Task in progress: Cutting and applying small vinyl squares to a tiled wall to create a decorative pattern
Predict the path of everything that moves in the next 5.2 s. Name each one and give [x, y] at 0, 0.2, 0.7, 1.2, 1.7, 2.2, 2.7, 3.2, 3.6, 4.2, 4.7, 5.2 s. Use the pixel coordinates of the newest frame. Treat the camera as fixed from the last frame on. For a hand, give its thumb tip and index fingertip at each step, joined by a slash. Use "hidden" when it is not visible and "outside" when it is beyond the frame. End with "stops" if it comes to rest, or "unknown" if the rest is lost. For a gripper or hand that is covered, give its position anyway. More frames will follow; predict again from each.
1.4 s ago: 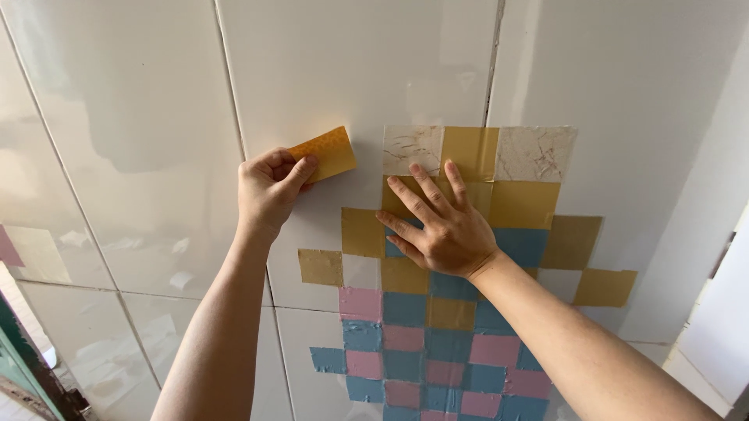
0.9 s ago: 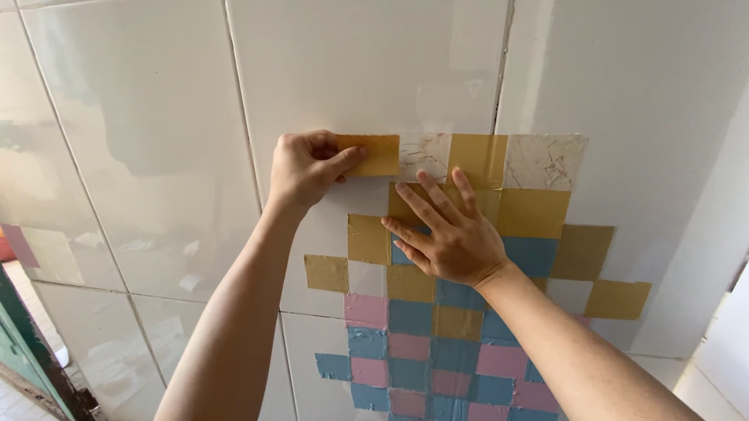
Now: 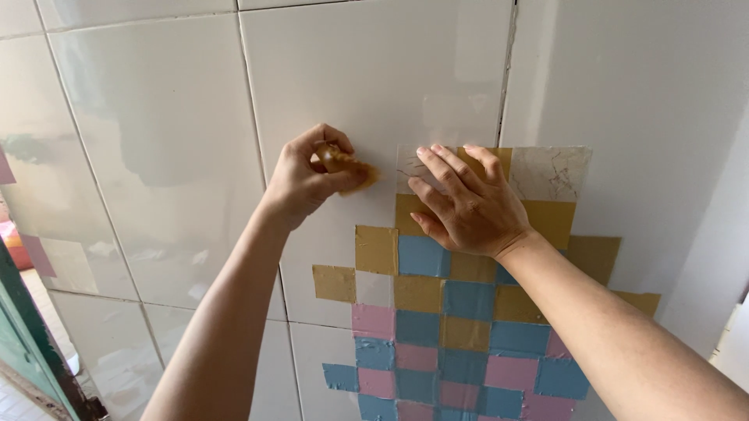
mustard yellow vinyl square: [349, 170] [371, 153] [358, 164] [374, 170] stops
left hand: [365, 176]/[351, 150] [370, 161]/[363, 147] [377, 175]/[343, 96] [385, 172]/[361, 119] [386, 170]/[357, 119] [389, 169]/[358, 120] [388, 173]/[358, 125] [377, 174]/[354, 126] [374, 174]/[352, 127] [368, 182]/[352, 131] [364, 181]/[354, 138] [365, 178]/[343, 136]
right hand: [413, 211]/[414, 178] [416, 209]/[413, 177] [416, 210]/[413, 181] [417, 209]/[412, 179] [419, 210]/[413, 181] [417, 209]/[408, 184] [415, 213]/[404, 192] [402, 211]/[394, 171] [404, 202]/[398, 158] [398, 221]/[399, 198] [401, 200]/[387, 178] [403, 192]/[397, 157]

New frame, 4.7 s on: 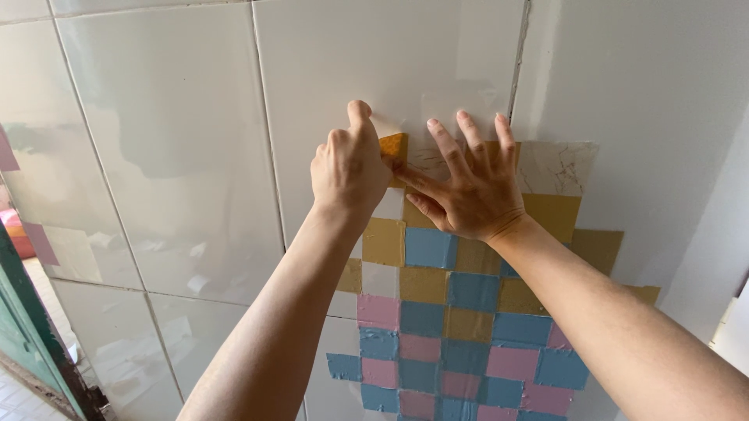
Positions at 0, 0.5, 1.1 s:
left hand: [371, 166]/[361, 122] [372, 164]/[349, 119] [370, 169]/[346, 127]
right hand: [408, 185]/[395, 163] [410, 178]/[405, 141] [402, 189]/[396, 165]

